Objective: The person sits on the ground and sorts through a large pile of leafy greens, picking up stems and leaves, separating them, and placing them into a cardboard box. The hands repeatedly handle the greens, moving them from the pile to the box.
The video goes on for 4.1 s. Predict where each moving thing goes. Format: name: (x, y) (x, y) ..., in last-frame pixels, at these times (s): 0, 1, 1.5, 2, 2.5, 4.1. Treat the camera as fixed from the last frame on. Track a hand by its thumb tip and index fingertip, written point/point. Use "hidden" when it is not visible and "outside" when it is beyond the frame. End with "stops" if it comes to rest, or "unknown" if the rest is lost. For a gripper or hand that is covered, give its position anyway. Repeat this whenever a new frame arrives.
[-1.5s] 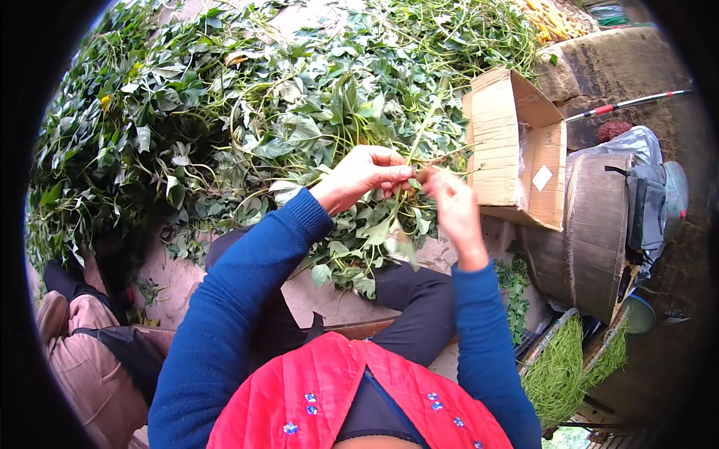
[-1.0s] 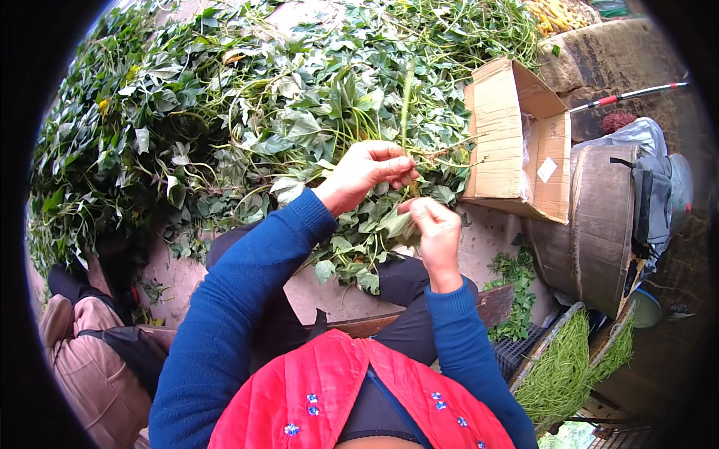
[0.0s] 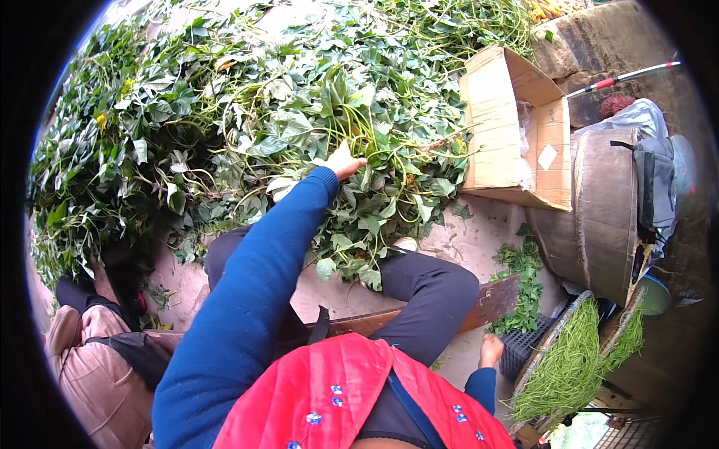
short leafy vine piece: hidden (411, 182) (380, 122) (365, 145) (384, 126) (374, 139)
left hand: (366, 159)/(349, 144) (420, 204)/(420, 192) (366, 133)/(374, 132) (361, 124)/(373, 122) (377, 131)/(395, 133) (368, 141)/(368, 146)
right hand: (487, 336)/(490, 336) (437, 172)/(426, 158) (466, 161)/(462, 151) (396, 191)/(393, 180) (405, 186)/(401, 169) (429, 164)/(437, 148)

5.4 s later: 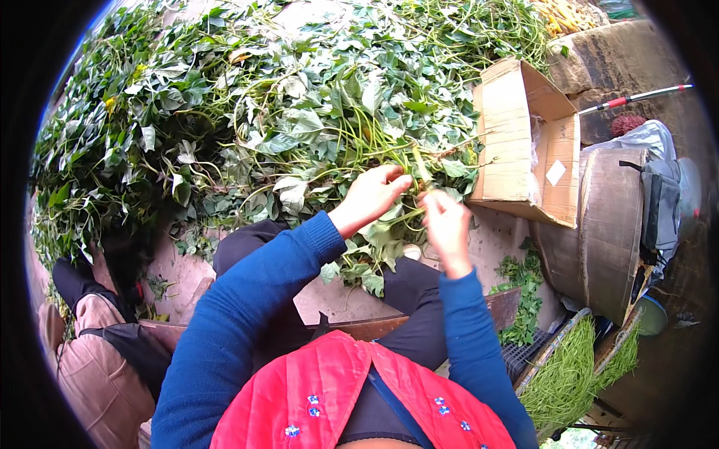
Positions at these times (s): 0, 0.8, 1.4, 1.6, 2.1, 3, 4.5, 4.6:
long vine with roots and yellow leaves: hidden hidden hidden hidden (353, 194) (408, 80) hidden hidden
left hand: (404, 184)/(407, 176) outside (364, 321)/(347, 329) (377, 133)/(367, 159) (348, 188)/(356, 182) (374, 230)/(364, 214) (453, 93)/(457, 77) (447, 44)/(451, 43)
right hand: (430, 197)/(425, 197) (445, 166)/(439, 162) (420, 175)/(425, 171) (397, 183)/(412, 169) (369, 230)/(368, 215) (486, 70)/(482, 62) unknown

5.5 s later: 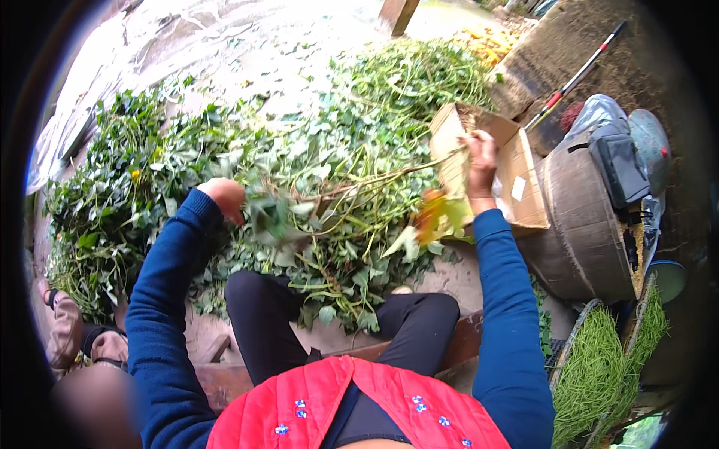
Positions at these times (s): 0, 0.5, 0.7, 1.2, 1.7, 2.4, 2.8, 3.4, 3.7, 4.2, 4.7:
long vine with roots and yellow leaves: (376, 180) (345, 199) (323, 195) (331, 196) (333, 199) (360, 203) (349, 190) (334, 191) (336, 197) (334, 194) (334, 190)
left hand: (245, 217)/(236, 202) (346, 188)/(352, 188) (319, 176)/(326, 177) (323, 175)/(331, 176) (328, 176)/(333, 178) (362, 193)/(361, 186) (347, 181)/(342, 176) (332, 168)/(335, 170) (348, 184)/(349, 188) (340, 171)/(350, 175) (338, 170)/(347, 170)
right hand: (467, 148)/(462, 136) (378, 199)/(364, 191) (373, 211)/(366, 210) (397, 217)/(391, 221) (417, 216)/(411, 218) (376, 213)/(376, 207) (396, 207)/(397, 207) (370, 219)/(365, 213) (380, 218)/(376, 206) (388, 220)/(383, 216) (394, 219)/(393, 223)

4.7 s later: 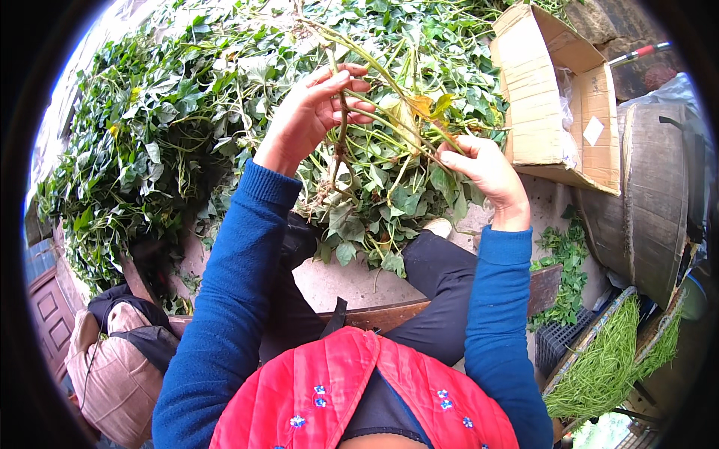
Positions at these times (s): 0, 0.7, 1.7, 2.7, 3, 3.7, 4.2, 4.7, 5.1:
long vine with roots and yellow leaves: (342, 107) (375, 102) (395, 120) (348, 107) (321, 105) (379, 104) (386, 95) (377, 104) (378, 104)
bunch of plucked green stalks: hidden (455, 137) (456, 189) (443, 154) (452, 155) (418, 147) (459, 145) (432, 150) (406, 149)
left hand: (346, 74)/(365, 73) (375, 107)/(378, 95) (399, 130)/(405, 130) (336, 74)/(351, 78) (299, 64)/(315, 65) (384, 106)/(390, 102) (386, 129)/(376, 120) (376, 78)/(384, 75) (387, 92)/(396, 93)
right hand: (441, 157)/(438, 159) (442, 120)/(434, 130) (421, 155)/(421, 163) (427, 163)/(424, 146) (441, 154)/(437, 152) (402, 147)/(404, 136) (455, 137)/(449, 134) (394, 155)/(388, 146) (378, 152)/(375, 144)

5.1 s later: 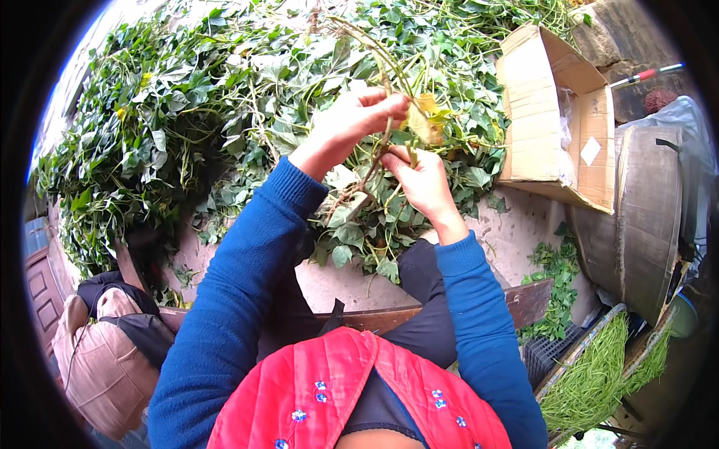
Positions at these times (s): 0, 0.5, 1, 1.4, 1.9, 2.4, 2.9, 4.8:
long vine with roots and yellow leaves: (389, 112) (371, 99) (354, 96) (367, 99) (376, 99) (400, 115) (382, 97) (386, 113)
bunch of plucked green stalks: (412, 157) (432, 160) (443, 166) (470, 160) (506, 146) (434, 171) (477, 165) (479, 140)
left hand: (399, 102)/(407, 104) (366, 71)/(377, 79) (351, 67)/(359, 73) (369, 87)/(372, 76) (377, 99)/(383, 92) (401, 139)/(409, 121) (382, 115)/(385, 96) (395, 125)/(386, 140)
right hand: (385, 158)/(382, 150) (409, 158)/(401, 159) (441, 148)/(437, 139) (459, 151)/(458, 143) (490, 145)/(487, 149) (414, 172)/(413, 174) (451, 159)/(445, 164) (470, 134)/(471, 134)

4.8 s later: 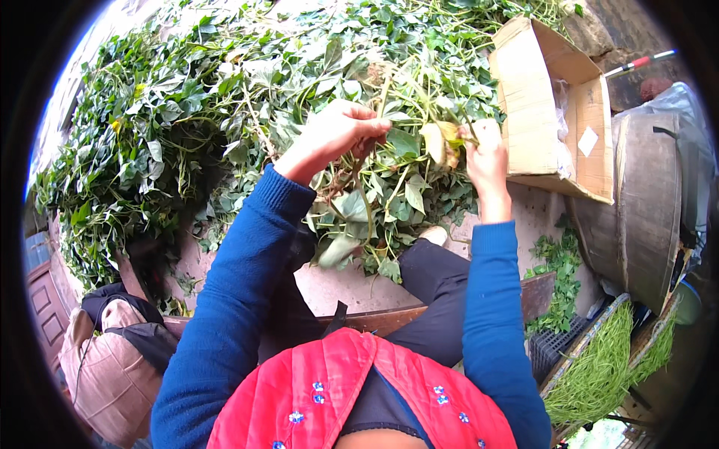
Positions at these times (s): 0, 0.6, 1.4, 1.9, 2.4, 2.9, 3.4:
long vine with roots and yellow leaves: (380, 114) (368, 113) (341, 101) (390, 105) (405, 95) (430, 117) (381, 85)
bunch of plucked green stalks: (474, 137) (446, 160) (502, 141) (425, 153) (428, 157) (469, 143) (439, 164)
left hand: (390, 126)/(381, 141) (380, 113)/(387, 127) (345, 84)/(360, 90) (394, 119)/(397, 122) (406, 93)/(421, 99) (431, 152)/(427, 123) (383, 83)/(400, 72)
right hand: (465, 131)/(466, 132) (414, 164)/(406, 169) (492, 137)/(487, 134) (406, 153)/(400, 164) (392, 165)/(395, 138) (439, 133)/(426, 136) (405, 171)/(397, 169)

